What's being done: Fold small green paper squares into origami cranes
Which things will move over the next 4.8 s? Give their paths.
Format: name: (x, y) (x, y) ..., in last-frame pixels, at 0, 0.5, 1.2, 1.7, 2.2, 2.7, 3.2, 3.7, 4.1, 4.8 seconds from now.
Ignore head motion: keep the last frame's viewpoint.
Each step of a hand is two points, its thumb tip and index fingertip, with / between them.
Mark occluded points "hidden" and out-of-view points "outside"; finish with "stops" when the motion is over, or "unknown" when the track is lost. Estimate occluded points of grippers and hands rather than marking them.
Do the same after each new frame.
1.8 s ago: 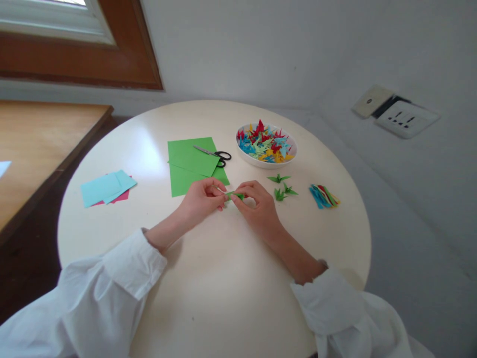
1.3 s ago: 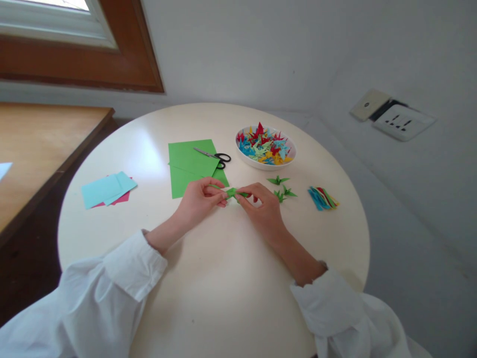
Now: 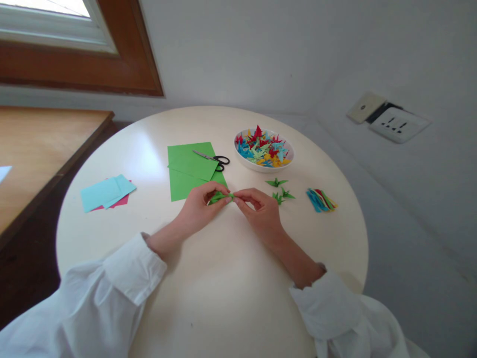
left hand: (231, 198)/(230, 197) (232, 195)/(228, 201) (228, 194)/(223, 201) (228, 195)/(222, 201) (227, 197)/(222, 201) (227, 197)/(221, 201) (227, 198)/(222, 201) (227, 197)/(221, 201) (224, 193)/(220, 193) (223, 195)/(224, 194)

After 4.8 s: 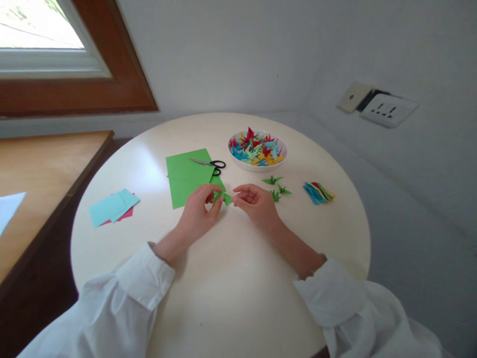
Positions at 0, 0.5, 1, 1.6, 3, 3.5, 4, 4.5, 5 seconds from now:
partly folded green paper crane: (222, 198) (227, 199) (234, 199) (236, 200) (239, 208) stops
left hand: (221, 198)/(222, 197) (223, 195)/(219, 194) (231, 200)/(228, 193) (227, 204)/(228, 197) (226, 212)/(225, 212) (229, 212)/(223, 213) (231, 209)/(223, 208) stops
right hand: (229, 198)/(233, 192) (225, 206)/(240, 194) (231, 206)/(237, 201) (231, 201)/(234, 200) (231, 207)/(233, 212) (231, 207)/(234, 211) (232, 207)/(235, 211) (232, 206)/(233, 210) (232, 206)/(233, 207)

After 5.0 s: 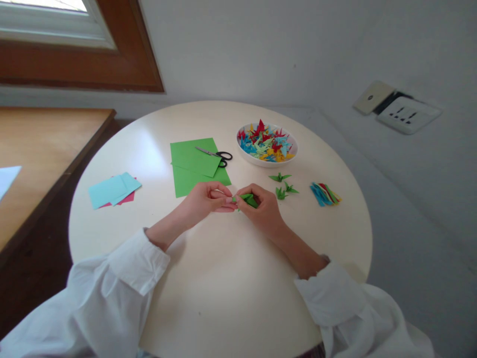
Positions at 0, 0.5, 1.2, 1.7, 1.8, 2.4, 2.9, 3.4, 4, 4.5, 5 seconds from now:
partly folded green paper crane: (245, 200) (245, 200) (245, 198) (245, 198) (245, 198) (245, 198) (245, 198) (245, 197) (242, 197) (242, 195) (235, 188)
left hand: (239, 201)/(230, 199) (238, 197)/(230, 197) (243, 199)/(230, 200) (243, 198)/(230, 199) (242, 198)/(230, 200) (241, 198)/(230, 196) (240, 196)/(233, 194) (239, 195)/(232, 193) (236, 197)/(230, 194) (238, 197)/(230, 194) (230, 190)/(225, 187)
right hand: (237, 199)/(238, 201) (238, 199)/(239, 202) (239, 197)/(240, 200) (239, 197)/(240, 200) (239, 198)/(240, 200) (238, 197)/(241, 200) (240, 197)/(241, 199) (239, 196)/(241, 199) (238, 195)/(239, 199) (238, 194)/(237, 195) (240, 190)/(239, 189)

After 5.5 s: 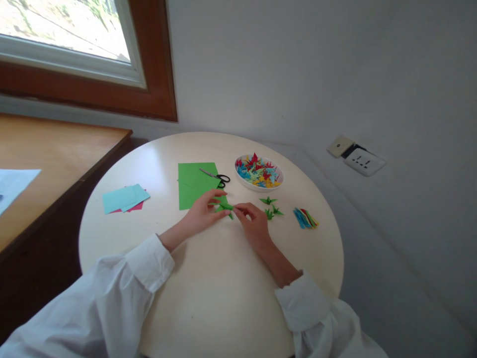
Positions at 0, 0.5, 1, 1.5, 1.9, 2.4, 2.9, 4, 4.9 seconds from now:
left hand: (229, 211)/(227, 196) (227, 209)/(228, 209) (226, 209)/(227, 209) (225, 209)/(225, 209) (225, 210)/(225, 209) (227, 212)/(225, 210) (225, 210)/(224, 209) stops

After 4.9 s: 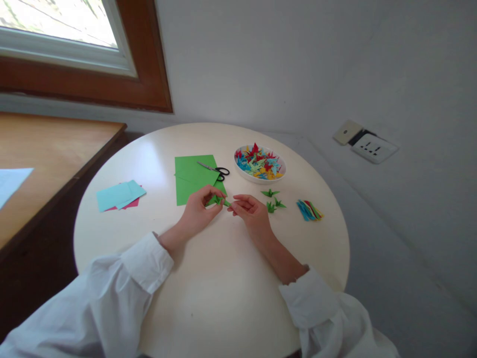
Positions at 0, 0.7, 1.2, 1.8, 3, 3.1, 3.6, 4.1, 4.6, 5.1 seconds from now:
partly folded green paper crane: (218, 201) (221, 202) (224, 204) (225, 204) (227, 225) (227, 227) (225, 233) (225, 230) stops
left hand: (221, 204)/(223, 199) (227, 206)/(227, 198) (226, 211)/(232, 193) (230, 206)/(229, 189) (224, 224)/(225, 224) (223, 225)/(224, 225) (222, 231)/(223, 232) (222, 229)/(221, 231) (220, 230)/(218, 227) (217, 229)/(207, 231)
right hand: (231, 204)/(233, 199) (230, 205)/(234, 202) (230, 205)/(234, 202) (230, 208)/(227, 206) (233, 225)/(230, 227) (232, 227)/(229, 228) (230, 234)/(224, 238) (230, 232)/(227, 236) (232, 231)/(232, 230) (236, 235)/(238, 234)

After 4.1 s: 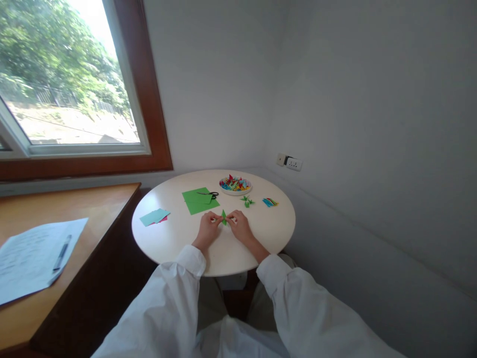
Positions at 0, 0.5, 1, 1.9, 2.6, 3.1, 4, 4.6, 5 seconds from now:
left hand: (222, 218)/(222, 220) (221, 216)/(219, 217) (219, 214)/(214, 220) (223, 221)/(222, 209) (223, 218)/(221, 214) (216, 211)/(215, 216) (214, 215)/(215, 215) (209, 213)/(211, 215) (208, 213)/(210, 215)

